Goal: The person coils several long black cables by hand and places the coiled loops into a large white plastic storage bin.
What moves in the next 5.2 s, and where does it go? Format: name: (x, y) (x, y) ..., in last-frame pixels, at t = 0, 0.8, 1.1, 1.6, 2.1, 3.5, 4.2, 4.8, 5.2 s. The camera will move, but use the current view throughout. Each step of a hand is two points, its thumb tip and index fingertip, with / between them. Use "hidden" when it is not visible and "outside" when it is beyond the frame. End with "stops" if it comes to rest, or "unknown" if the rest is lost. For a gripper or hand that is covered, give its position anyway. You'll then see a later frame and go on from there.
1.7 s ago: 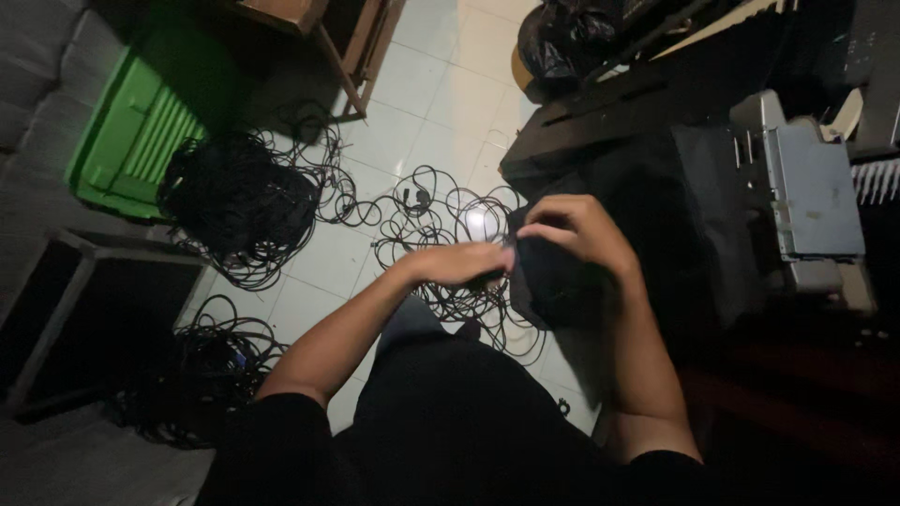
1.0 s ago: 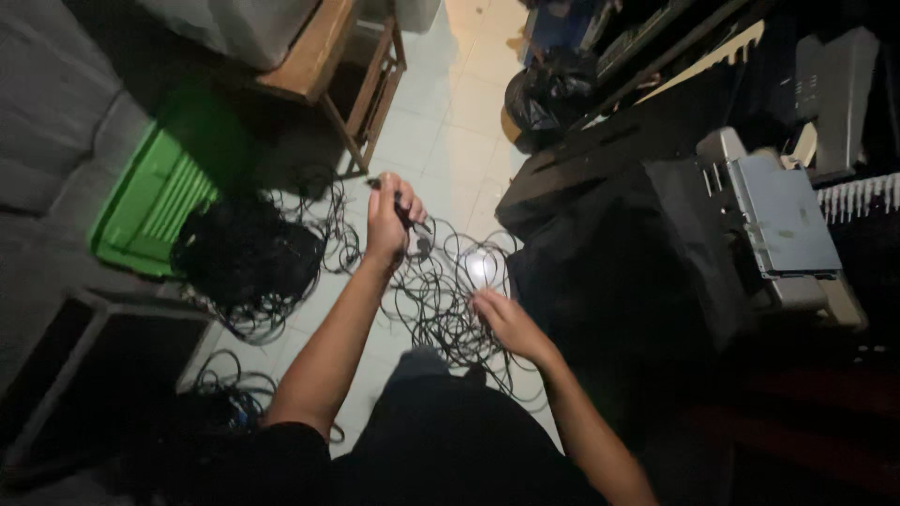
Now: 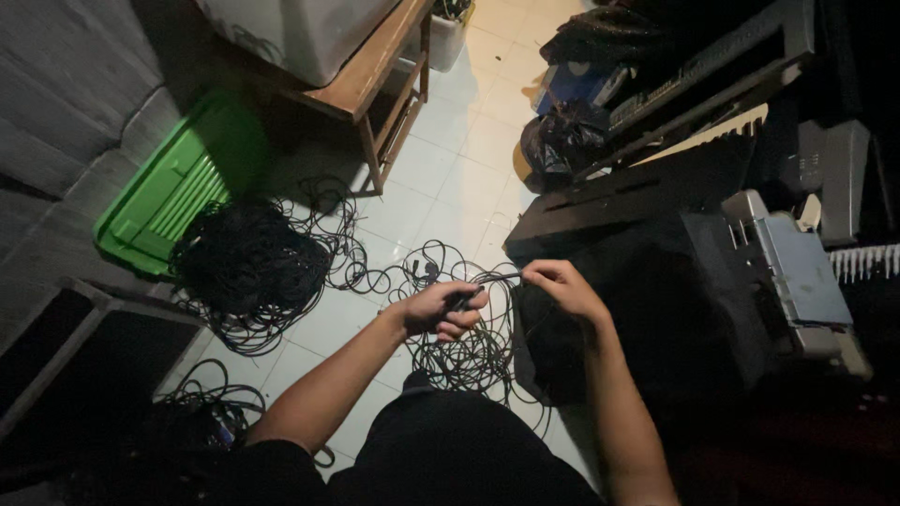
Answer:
long black cable: (467, 295) (443, 236) (481, 283) (496, 291) (405, 197) (439, 205) (540, 276) (525, 244) (482, 235)
left hand: (478, 286)/(468, 307) (435, 198)/(444, 214) (492, 267)/(479, 289) (508, 303)/(494, 315) (424, 183)/(430, 197) (474, 201)/(468, 212) (557, 275)/(553, 294) (552, 238)/(547, 261) (518, 246)/(497, 245)
right hand: (529, 275)/(526, 279) (472, 316)/(467, 316) (513, 288)/(514, 278) (512, 269)/(507, 276) (482, 299)/(482, 292) (520, 319)/(516, 326) (557, 284)/(550, 292) (551, 323)/(550, 332) (533, 329)/(530, 322)

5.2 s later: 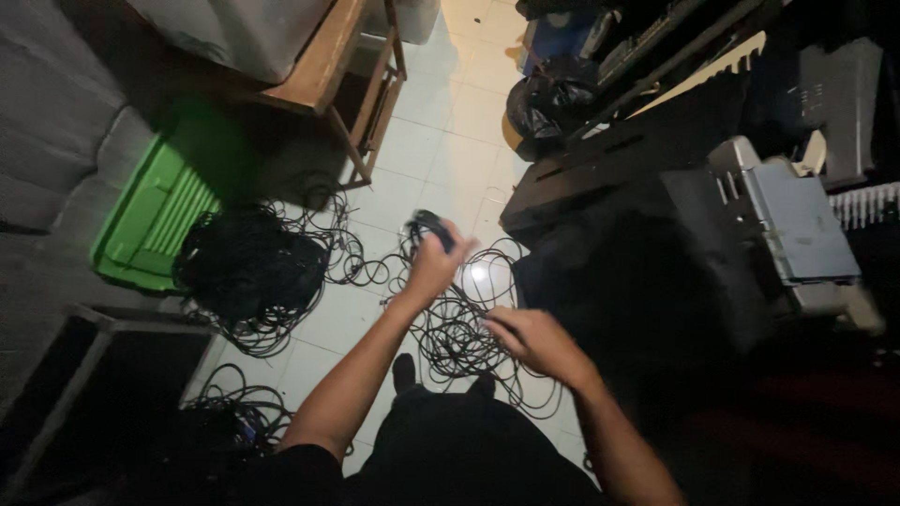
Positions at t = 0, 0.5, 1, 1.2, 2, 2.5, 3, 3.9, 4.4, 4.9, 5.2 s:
long black cable: (430, 231) (394, 246) (369, 230) (407, 291) (373, 211) (424, 246) (336, 185) (379, 215) (401, 219) (389, 225) (365, 206)
left hand: (473, 237)/(454, 237) (383, 239)/(383, 265) (403, 241)/(392, 262) (414, 276)/(411, 300) (421, 229)/(399, 239) (399, 255)/(411, 257) (373, 174)/(366, 185) (341, 182)/(373, 195) (434, 250)/(413, 248) (354, 215)/(366, 221) (336, 177)/(351, 191)
right hand: (488, 327)/(487, 318) (446, 269)/(443, 269) (417, 281)/(419, 273) (446, 258)/(448, 256) (431, 264)/(433, 261) (472, 233)/(471, 242) (428, 296)/(429, 282) (443, 259)/(435, 262) (457, 253)/(459, 245) (459, 248)/(457, 259) (447, 250)/(450, 262)

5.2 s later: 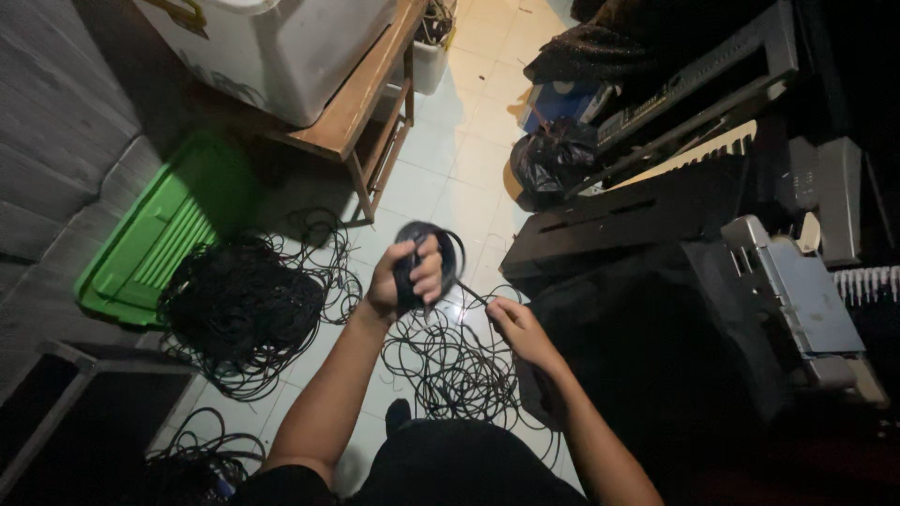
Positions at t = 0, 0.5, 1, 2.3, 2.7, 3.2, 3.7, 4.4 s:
long black cable: (419, 263) (478, 322) (420, 263) (463, 316) (469, 318) (464, 314) (473, 320) (442, 281)
left hand: (406, 239)/(417, 252) (495, 340)/(486, 339) (424, 240)/(425, 251) (452, 327)/(453, 331) (466, 334)/(463, 335) (461, 322)/(456, 327) (468, 323)/(466, 328) (426, 274)/(427, 279)
right hand: (489, 307)/(489, 319) (522, 307)/(522, 302) (481, 327)/(482, 338) (506, 296)/(495, 281) (507, 297)/(506, 279) (517, 301)/(508, 279) (501, 289)/(494, 290) (500, 295)/(493, 285)

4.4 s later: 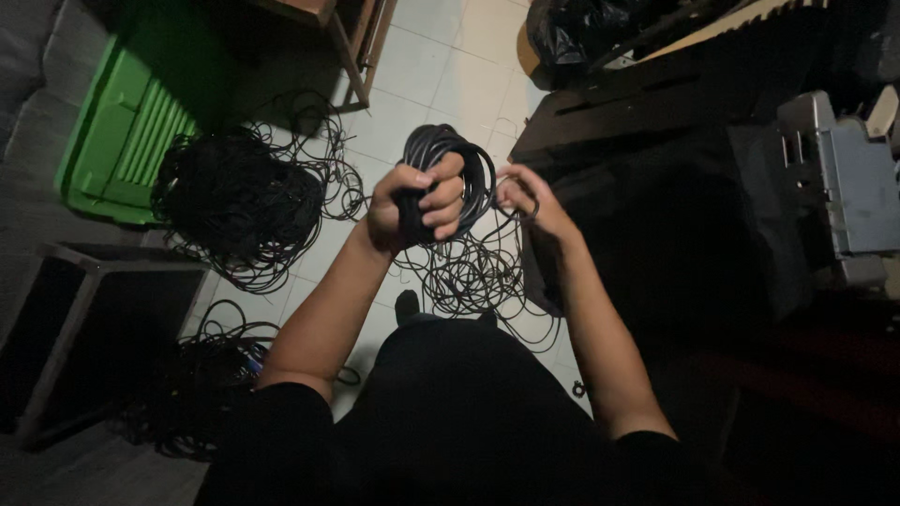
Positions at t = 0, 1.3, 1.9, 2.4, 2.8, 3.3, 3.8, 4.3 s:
long black cable: (443, 180) (365, 125) (485, 235) (396, 142) (490, 249) (392, 156) (463, 268) (406, 195)
left hand: (422, 175)/(424, 181) (369, 117)/(364, 115) (487, 249)/(488, 255) (450, 138)/(435, 153) (482, 274)/(487, 271) (448, 158)/(434, 165) (451, 289)/(469, 295) (459, 212)/(439, 190)
right hand: (508, 193)/(501, 181) (475, 221)/(477, 223) (535, 182)/(535, 183) (493, 236)/(496, 228) (526, 196)/(525, 197) (478, 273)/(478, 264) (504, 238)/(501, 243) (486, 311)/(488, 298)

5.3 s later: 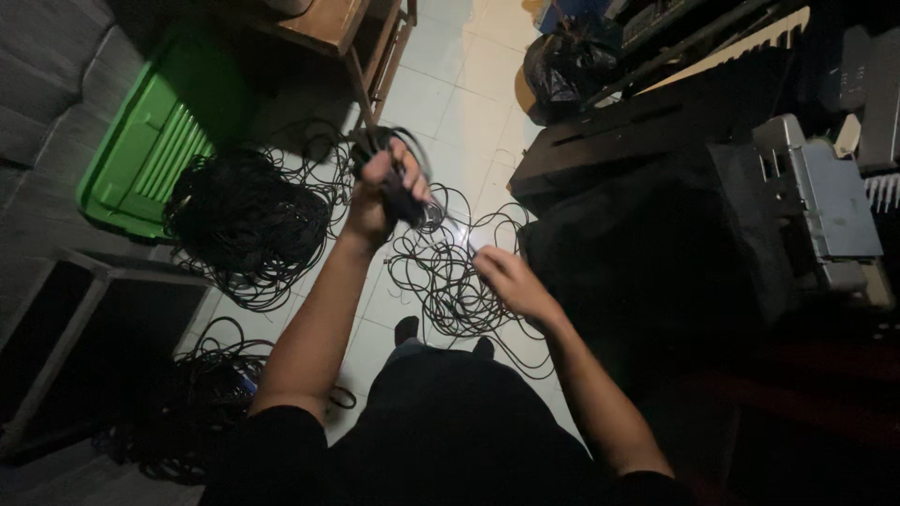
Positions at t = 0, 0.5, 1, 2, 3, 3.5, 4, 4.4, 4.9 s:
long black cable: (391, 176) (462, 252) (418, 180) (480, 238) (485, 245) (376, 105) (456, 190) (452, 197) (408, 128)
left hand: (384, 159)/(399, 161) (492, 249)/(480, 261) (426, 168)/(438, 167) (465, 227)/(484, 240) (494, 262)/(502, 265) (417, 103)/(409, 98) (483, 199)/(478, 218) (432, 166)/(456, 198) (448, 129)/(442, 134)
right hand: (473, 259)/(474, 268) (522, 246)/(531, 232) (485, 241)/(489, 250) (518, 203)/(512, 213) (516, 202)/(521, 199) (486, 246)/(486, 251) (544, 177)/(545, 163) (506, 186)/(507, 195) (495, 255)/(494, 253)

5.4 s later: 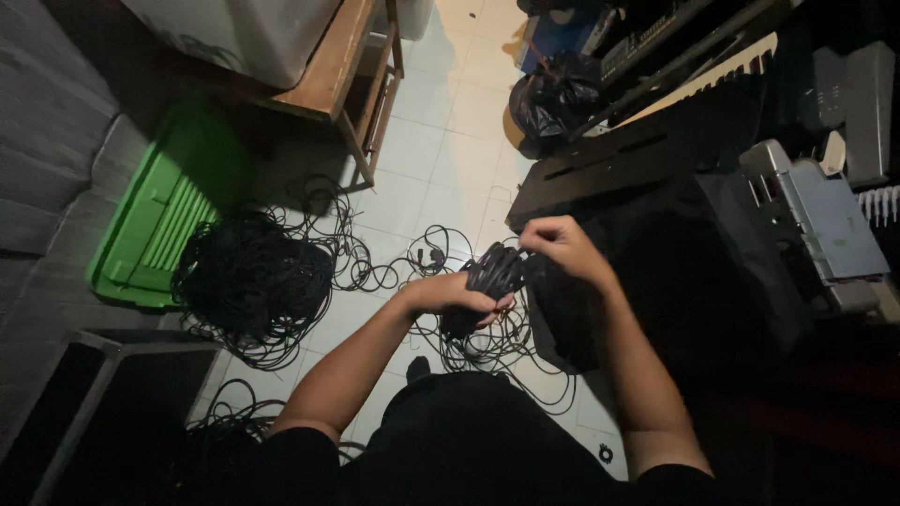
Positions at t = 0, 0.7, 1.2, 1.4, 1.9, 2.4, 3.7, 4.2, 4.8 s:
long black cable: (482, 284) (373, 195) (474, 291) (454, 258) (404, 210) (428, 230) (453, 273) (440, 264) (453, 282)
left hand: (491, 304)/(502, 305) (422, 192)/(419, 200) (466, 291)/(484, 302) (412, 237)/(448, 250) (350, 184)/(389, 185) (401, 224)/(427, 216) (479, 275)/(469, 284) (424, 266)/(452, 272) (452, 262)/(477, 286)
right hand: (524, 241)/(525, 248) (506, 305)/(505, 297) (519, 242)/(522, 247) (499, 263)/(492, 271) (481, 274)/(478, 280) (497, 252)/(493, 243) (579, 210)/(596, 218) (543, 233)/(544, 242) (565, 233)/(565, 245)

